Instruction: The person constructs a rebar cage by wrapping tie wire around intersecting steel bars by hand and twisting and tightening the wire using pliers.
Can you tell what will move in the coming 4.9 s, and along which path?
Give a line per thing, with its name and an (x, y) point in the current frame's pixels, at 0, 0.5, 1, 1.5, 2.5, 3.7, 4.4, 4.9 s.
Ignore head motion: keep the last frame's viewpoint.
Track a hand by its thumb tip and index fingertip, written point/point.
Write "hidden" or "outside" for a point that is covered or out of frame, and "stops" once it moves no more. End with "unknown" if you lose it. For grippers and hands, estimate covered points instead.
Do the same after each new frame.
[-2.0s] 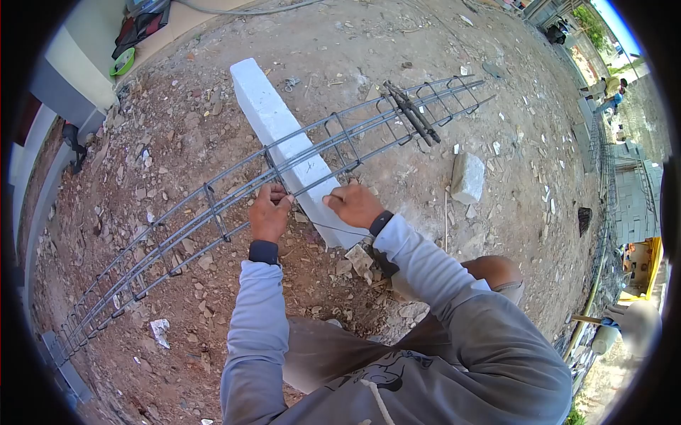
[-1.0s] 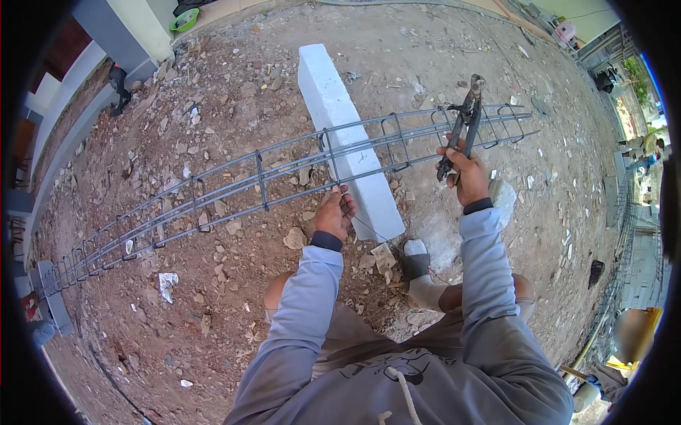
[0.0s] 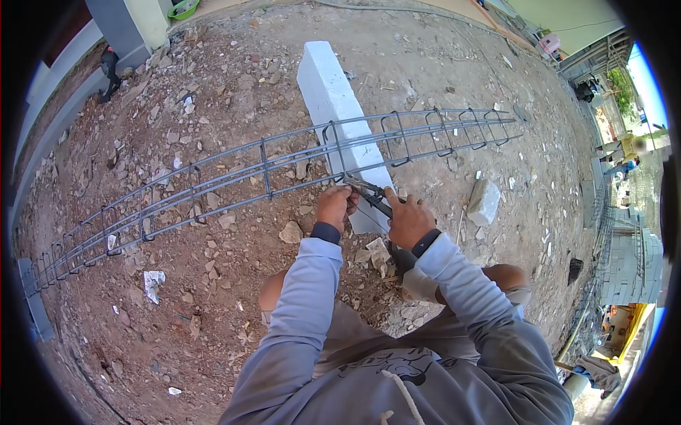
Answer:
dark metal pliers: (375, 198) (372, 222) (384, 208) (382, 220) (380, 223) (398, 196) (395, 199) (387, 196)
left hand: (347, 187)/(352, 188) (353, 185)/(357, 192) (369, 185)/(371, 188) (360, 183)/(371, 188) (362, 185)/(371, 198) (367, 175)/(377, 183) (369, 174)/(377, 182) (364, 181)/(374, 184)
right hand: (395, 226)/(392, 191) (378, 212)/(367, 234) (391, 243)/(405, 209) (388, 226)/(380, 245) (384, 234)/(382, 245) (410, 214)/(413, 208) (402, 225)/(419, 198) (409, 215)/(415, 202)

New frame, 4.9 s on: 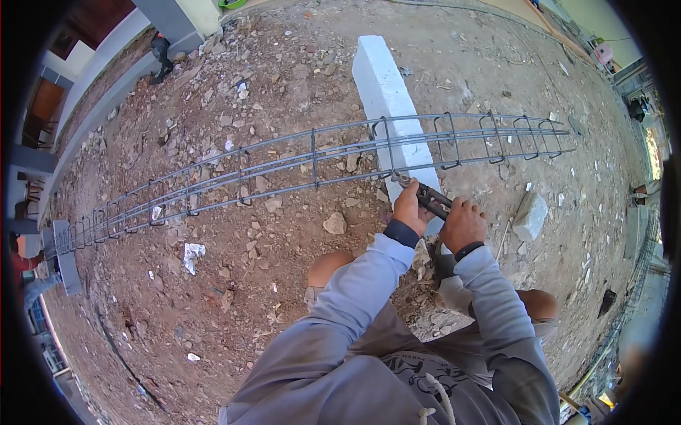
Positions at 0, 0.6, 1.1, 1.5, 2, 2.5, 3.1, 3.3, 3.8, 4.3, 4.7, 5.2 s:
dark metal pliers: (431, 199) (425, 216) (431, 201) (422, 184) (402, 192) (387, 217) (475, 218) hidden hidden hidden hidden hidden
white broken block chunk: (530, 216) (530, 216) (530, 216) (530, 216) (530, 216) (533, 210) (554, 226) (583, 203) (524, 73) (124, 14) (79, 87) (114, 41)
left hand: (412, 181)/(421, 185) (413, 177)/(419, 191) (404, 165)/(423, 171) (401, 162)/(407, 161) (379, 159)/(404, 158) (361, 188)/(380, 187) (393, 173)/(451, 173) unknown
right hand: (452, 221)/(460, 209) (425, 235)/(434, 245) (442, 213)/(435, 224) (428, 199)/(424, 191) (533, 183)/(539, 168) (520, 218)/(542, 226) (571, 234)/(580, 218) (605, 214)/(605, 186) (574, 68)/(562, 47) unknown

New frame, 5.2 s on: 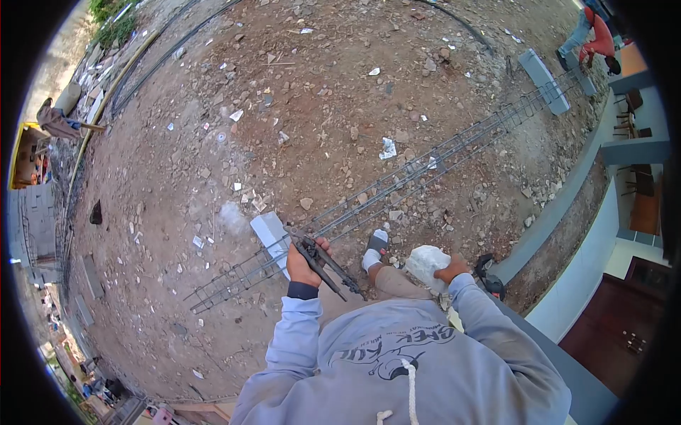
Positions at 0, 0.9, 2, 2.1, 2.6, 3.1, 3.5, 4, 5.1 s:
dark metal pliers: (319, 262) (233, 353) (285, 341) (289, 340) (310, 330) (296, 315) (287, 307) (344, 243) hidden
white broken block chunk: (428, 267) (285, 308) (362, 277) (359, 276) (364, 281) (380, 282) (380, 282) hidden hidden
thin tie wire: hidden (255, 358) (267, 338) (267, 338) (329, 329) (319, 332) (289, 336) (275, 297) (228, 286)
left hand: (293, 238)/(311, 238) (220, 348)/(227, 345) (267, 332)/(281, 331) (272, 331)/(286, 331) (295, 318)/(309, 321) (280, 305)/(295, 306) (264, 305)/(278, 301) (252, 278)/(265, 278) (210, 290)/(221, 283)
right hand: (436, 276)/(455, 256) (292, 315)/(294, 292) (372, 283)/(373, 259) (370, 283)/(370, 260) (374, 284)/(373, 269) (346, 284)/(350, 276) (278, 304)/(280, 303) (345, 248)/(347, 239) (241, 286)/(241, 282)

